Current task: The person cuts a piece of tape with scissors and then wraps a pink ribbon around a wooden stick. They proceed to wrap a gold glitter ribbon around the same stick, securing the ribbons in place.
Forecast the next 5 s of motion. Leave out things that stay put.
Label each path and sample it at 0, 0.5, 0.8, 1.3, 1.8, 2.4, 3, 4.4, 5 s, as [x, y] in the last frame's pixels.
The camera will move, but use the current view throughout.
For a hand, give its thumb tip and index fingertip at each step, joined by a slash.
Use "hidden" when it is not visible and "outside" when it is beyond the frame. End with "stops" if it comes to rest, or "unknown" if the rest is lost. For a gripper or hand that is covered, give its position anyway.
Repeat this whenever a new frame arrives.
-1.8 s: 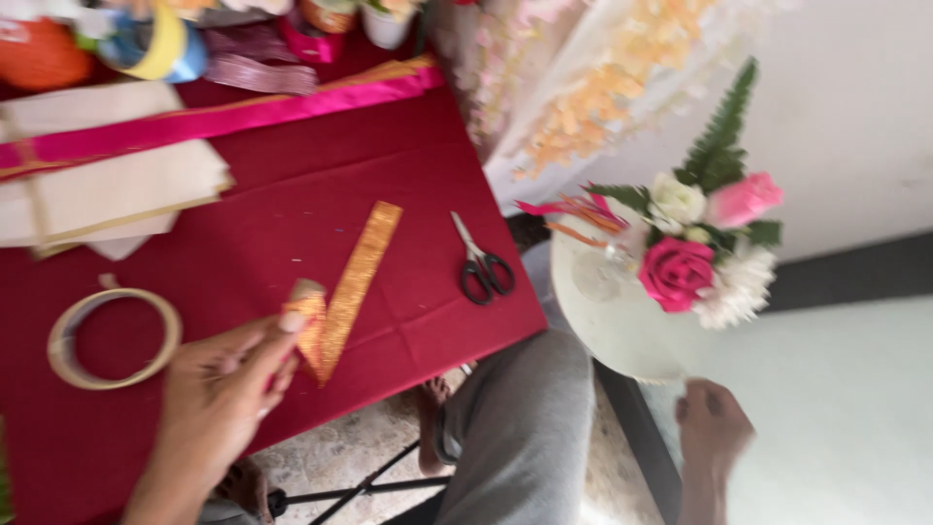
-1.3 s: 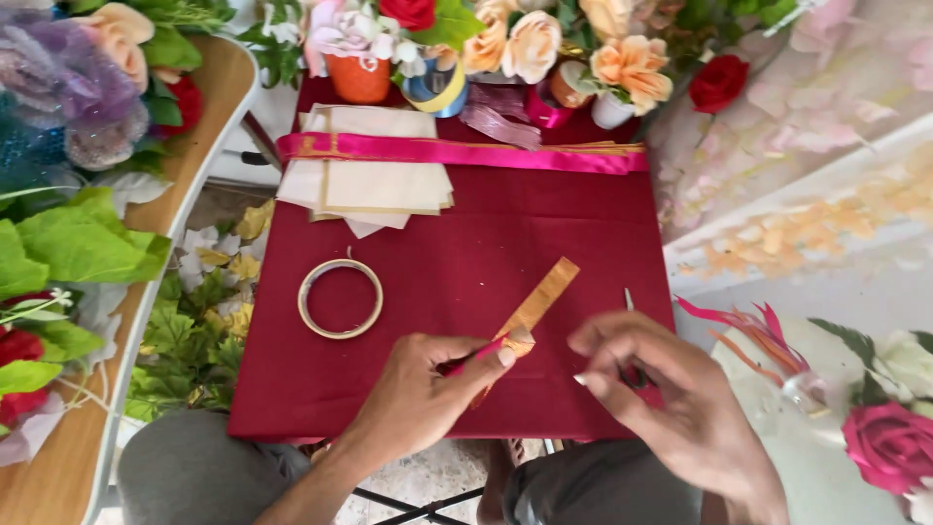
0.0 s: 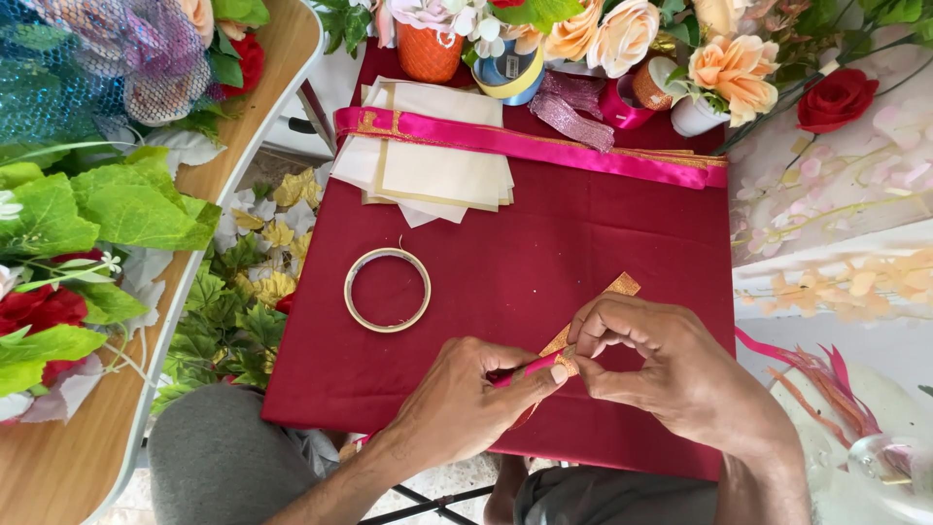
pink ribbon-wrapped wooden stick: [503, 381] [504, 385] [507, 388] [508, 387] [497, 394] [480, 409] [485, 412] [506, 383] [511, 394]
gold glitter ribbon: [561, 341] [571, 329] [573, 331] [574, 333] [550, 372] [553, 385] [557, 390] [572, 380] [578, 392]
left hand: [571, 366]/[566, 402] [569, 373]/[575, 376] [571, 375]/[561, 407] [571, 370]/[550, 415] [562, 345]/[514, 393] [534, 314]/[520, 376] [532, 308]/[515, 394] [530, 303]/[506, 377] [538, 313]/[506, 387]
right hand: [567, 378]/[587, 370] [577, 354]/[565, 372] [583, 357]/[571, 374] [574, 361]/[559, 365] [556, 366]/[538, 325] [539, 351]/[539, 369] [538, 358]/[536, 362] [555, 341]/[554, 365] [554, 347]/[555, 343]

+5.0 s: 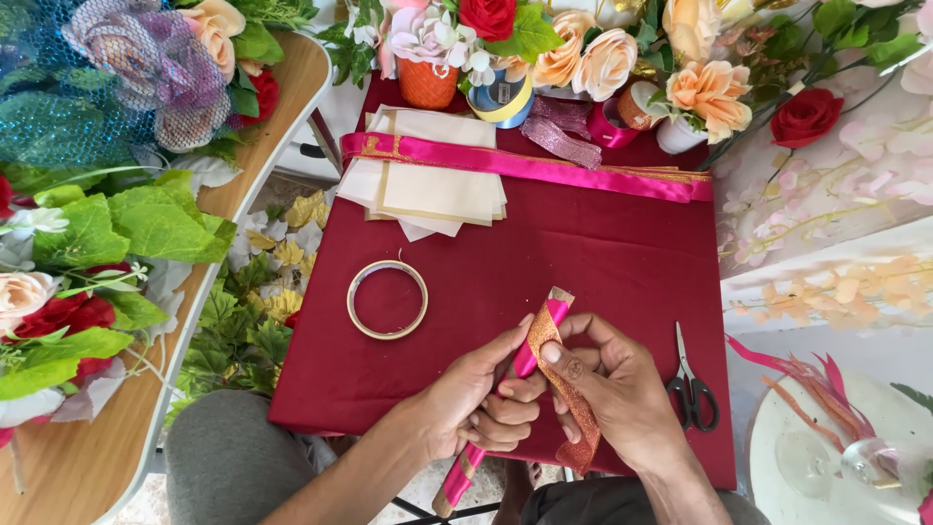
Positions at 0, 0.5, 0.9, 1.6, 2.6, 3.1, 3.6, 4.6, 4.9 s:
pink ribbon-wrapped wooden stick: [504, 394] [511, 392] [522, 375] [512, 378] [527, 372] [517, 365] [524, 371] [524, 379] [534, 368]
left hand: [530, 318]/[500, 388] [529, 313]/[534, 400] [542, 330]/[517, 391] [530, 314]/[510, 384] [540, 328]/[514, 397] [525, 309]/[503, 383] [532, 316]/[508, 389] [536, 323]/[505, 396] [535, 325]/[533, 397]
right hand: [546, 351]/[548, 348] [553, 346]/[542, 354] [552, 345]/[542, 349] [551, 348]/[546, 364] [553, 341]/[545, 349] [549, 344]/[545, 363] [551, 347]/[557, 368] [550, 357]/[531, 360] [558, 343]/[551, 352]

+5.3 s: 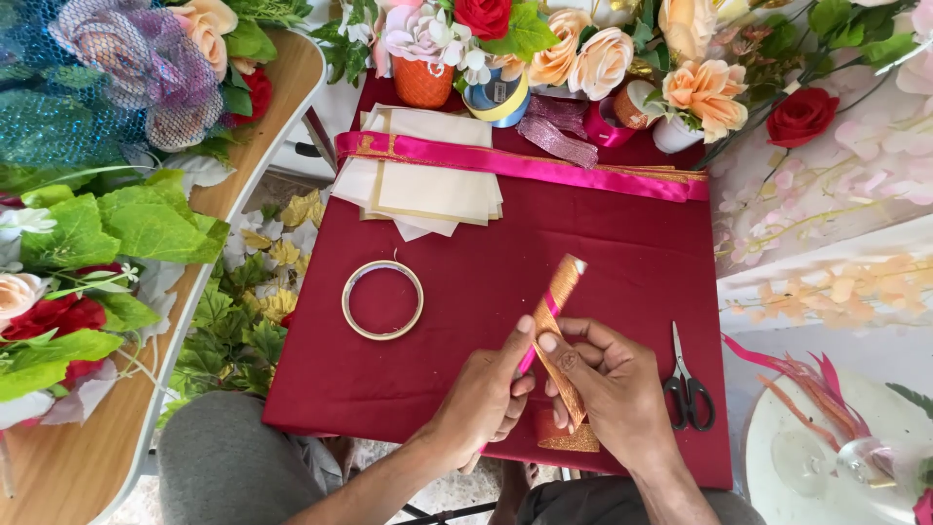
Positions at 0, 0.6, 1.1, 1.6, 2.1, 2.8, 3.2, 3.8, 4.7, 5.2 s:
pink ribbon-wrapped wooden stick: [525, 360] [520, 360] [521, 365] [532, 358] [521, 347] [524, 357] [536, 348] [530, 336] [533, 347] [544, 332]
gold glitter ribbon: [558, 375] [553, 368] [550, 370] [555, 365] [543, 348] [542, 355] [549, 348] [542, 337] [539, 341] [551, 326]
right hand: [545, 346]/[536, 335] [545, 347]/[541, 368] [543, 354]/[522, 353] [545, 344]/[538, 352] [542, 347]/[539, 365] [542, 353]/[527, 346] [550, 346]/[537, 354] [544, 346]/[538, 358] [542, 358]/[524, 359] [547, 342]/[535, 346]

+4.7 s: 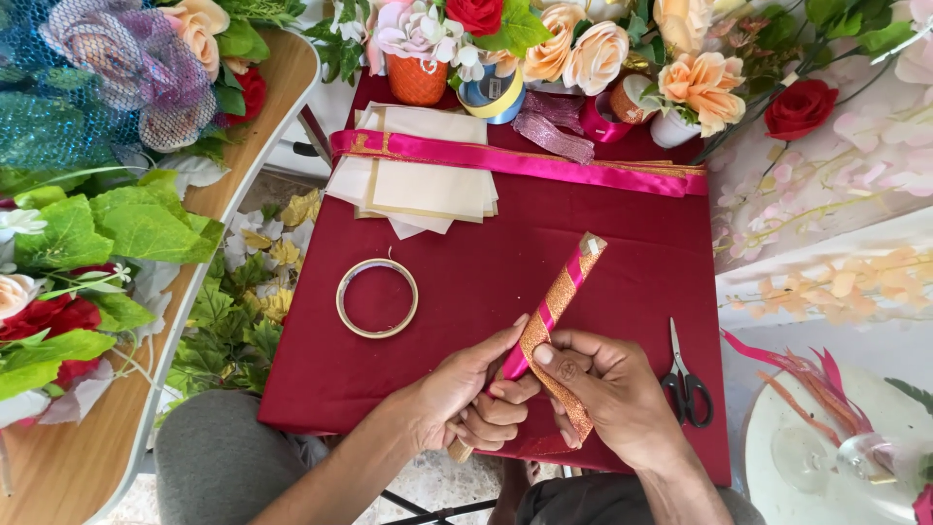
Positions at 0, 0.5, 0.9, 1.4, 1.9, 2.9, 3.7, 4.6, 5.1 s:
pink ribbon-wrapped wooden stick: [528, 346] [539, 331] [530, 316] [532, 319] [541, 323] [533, 312] [545, 315] [532, 301] [543, 305]
gold glitter ribbon: [534, 340] [546, 325] [534, 322] [535, 323] [541, 327] [535, 320] [540, 322] [530, 314] [550, 293]
left hand: [525, 316]/[494, 388] [530, 326]/[502, 386] [516, 309]/[496, 378] [521, 309]/[500, 378] [529, 313]/[516, 396] [519, 302]/[498, 375] [526, 306]/[523, 390] [515, 303]/[501, 373] [523, 312]/[497, 379]
right hand: [537, 357]/[519, 358] [542, 341]/[530, 344] [535, 345]/[531, 367] [538, 346]/[537, 364] [538, 349]/[527, 353] [538, 343]/[531, 357] [540, 343]/[535, 351] [538, 342]/[534, 361] [537, 348]/[537, 358]

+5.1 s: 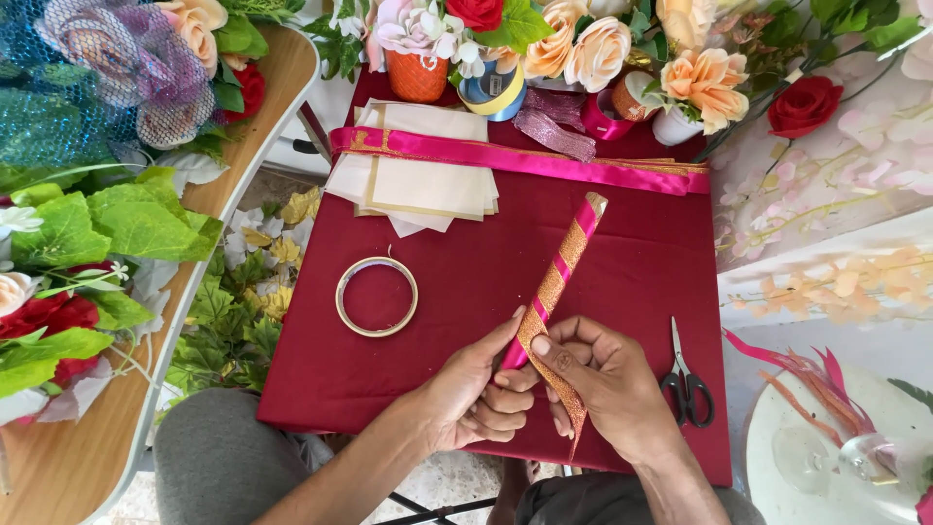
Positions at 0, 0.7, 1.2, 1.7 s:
gold glitter ribbon: [550, 292] [562, 291] [557, 292] [539, 276]
left hand: [523, 310]/[496, 378] [528, 319]/[522, 386] [530, 324]/[517, 385] [512, 300]/[507, 368]

